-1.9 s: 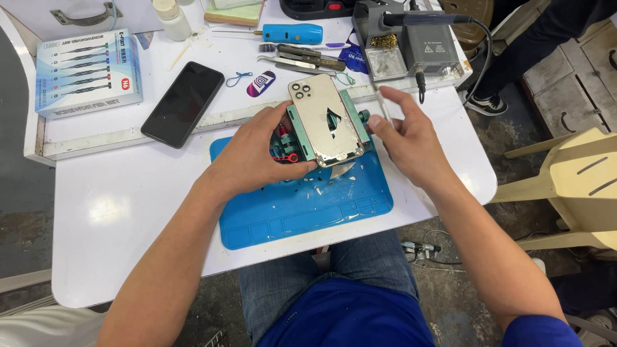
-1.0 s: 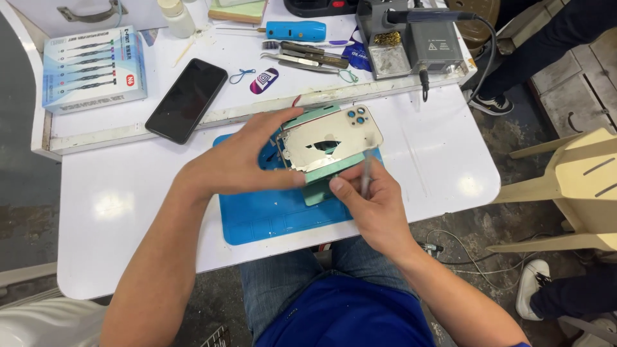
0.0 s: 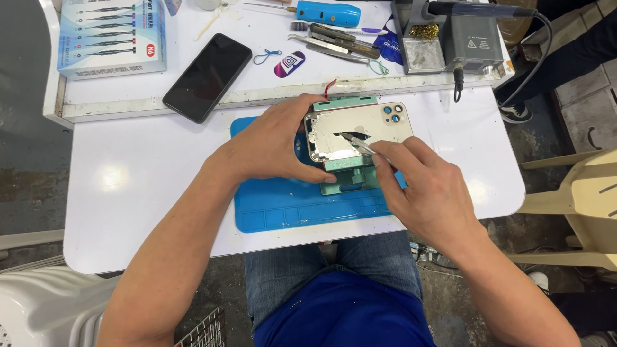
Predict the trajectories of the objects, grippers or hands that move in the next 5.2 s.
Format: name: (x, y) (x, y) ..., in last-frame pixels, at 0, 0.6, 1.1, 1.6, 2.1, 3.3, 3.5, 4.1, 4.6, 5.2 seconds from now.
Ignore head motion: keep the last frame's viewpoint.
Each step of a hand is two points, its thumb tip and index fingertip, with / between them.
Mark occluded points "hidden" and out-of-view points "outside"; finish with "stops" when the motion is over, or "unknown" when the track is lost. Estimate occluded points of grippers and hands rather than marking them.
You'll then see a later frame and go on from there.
silver precision knife: (372, 153) (364, 153) (364, 153) (364, 153) (363, 152) (362, 150) (362, 151) (369, 149) (446, 142) (458, 137)
left hand: (329, 185)/(326, 101) (330, 184)/(325, 104) (331, 186)/(323, 107) (332, 186)/(322, 106) (331, 187)/(323, 109) (330, 187)/(322, 107) (331, 186)/(324, 106) (334, 185)/(324, 105) (297, 215)/(287, 176) (299, 260)/(292, 254)
right hand: (380, 158)/(371, 152) (378, 164)/(365, 156) (379, 165)/(366, 155) (381, 166)/(366, 154) (381, 166)/(367, 155) (380, 164)/(364, 156) (381, 164)/(366, 157) (379, 155)/(365, 146) (452, 162)/(443, 158) (462, 152)/(449, 153)

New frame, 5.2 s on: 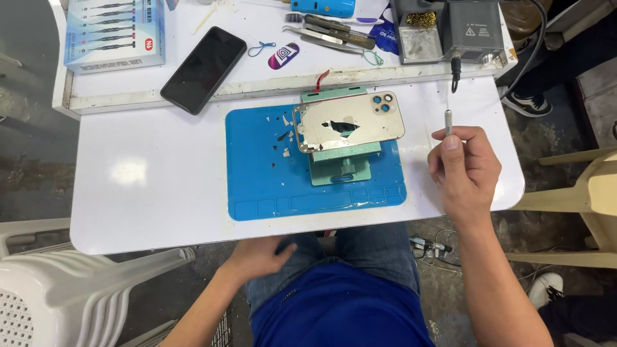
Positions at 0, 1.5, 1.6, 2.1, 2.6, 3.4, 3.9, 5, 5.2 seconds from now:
cracked gold phone in green clamp fixture: (348, 124) (343, 121) (344, 121) (344, 122) (343, 121) (342, 122) (335, 127) stops
silver precision knife: (448, 123) (352, 144) (351, 144) (350, 140) (339, 142) (360, 129) (355, 130) (349, 137) (348, 140)
left hand: (294, 247)/(288, 243) (318, 171)/(307, 89) (318, 171)/(307, 89) (318, 170)/(307, 89) (319, 171)/(307, 91) (319, 170)/(306, 90) (302, 166)/(303, 77) (309, 166)/(309, 84) (311, 166)/(309, 85)
right hand: (451, 138)/(439, 140) (352, 143)/(352, 139) (353, 144)/(351, 140) (353, 141)/(350, 136) (346, 147)/(345, 146) (363, 128)/(359, 130) (352, 131)/(348, 124) (345, 138)/(339, 128) (343, 140)/(338, 128)

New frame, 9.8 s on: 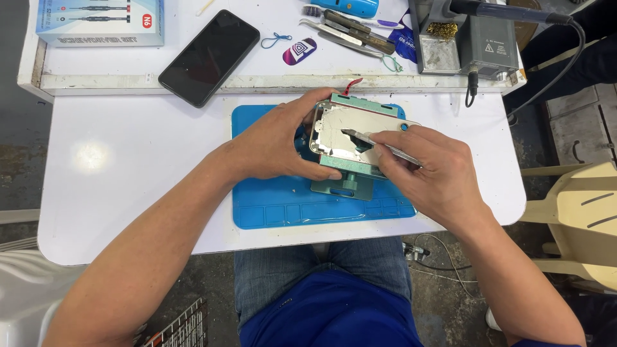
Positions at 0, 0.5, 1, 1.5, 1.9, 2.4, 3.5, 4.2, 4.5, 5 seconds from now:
cracked gold phone in green clamp fixture: (364, 137) (366, 137) (364, 137) (363, 139) (362, 138) (362, 138) (363, 140) (360, 144) stops
silver precision knife: (382, 147) (382, 146) (389, 146) (388, 149) (390, 148) (387, 143) (385, 141) (401, 104) (408, 125) (407, 119)
left hand: (336, 177)/(335, 89) (336, 176)/(334, 89) (335, 178)/(333, 90) (335, 177)/(334, 89) (335, 178)/(333, 90) (335, 178)/(336, 88) (337, 178)/(339, 88) (322, 172)/(334, 84) (328, 173)/(336, 89) (328, 137)/(346, 78)
right hand: (378, 149)/(372, 138) (382, 147)/(375, 137) (395, 145)/(387, 144) (392, 147)/(386, 148) (391, 149)/(380, 145) (387, 144)/(379, 138) (389, 144)/(380, 139) (416, 108)/(408, 122) (425, 128)/(412, 143) (419, 122)/(408, 137)

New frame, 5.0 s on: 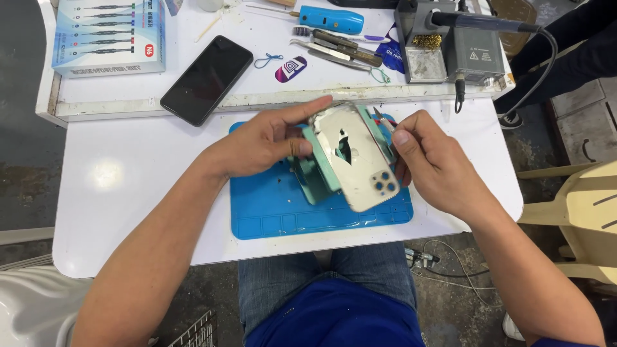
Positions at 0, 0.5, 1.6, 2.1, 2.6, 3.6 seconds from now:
silver precision knife: (393, 129) (384, 146) (381, 148) (373, 144) (378, 147) (380, 137)
left hand: (317, 150)/(332, 94) (314, 205)/(315, 102) (317, 188)/(320, 101) stops
right hand: (404, 132)/(396, 147) (383, 143)/(371, 137) (382, 149)/(369, 145) (381, 149)/(367, 147) (380, 148)/(365, 143) (375, 141)/(365, 132)

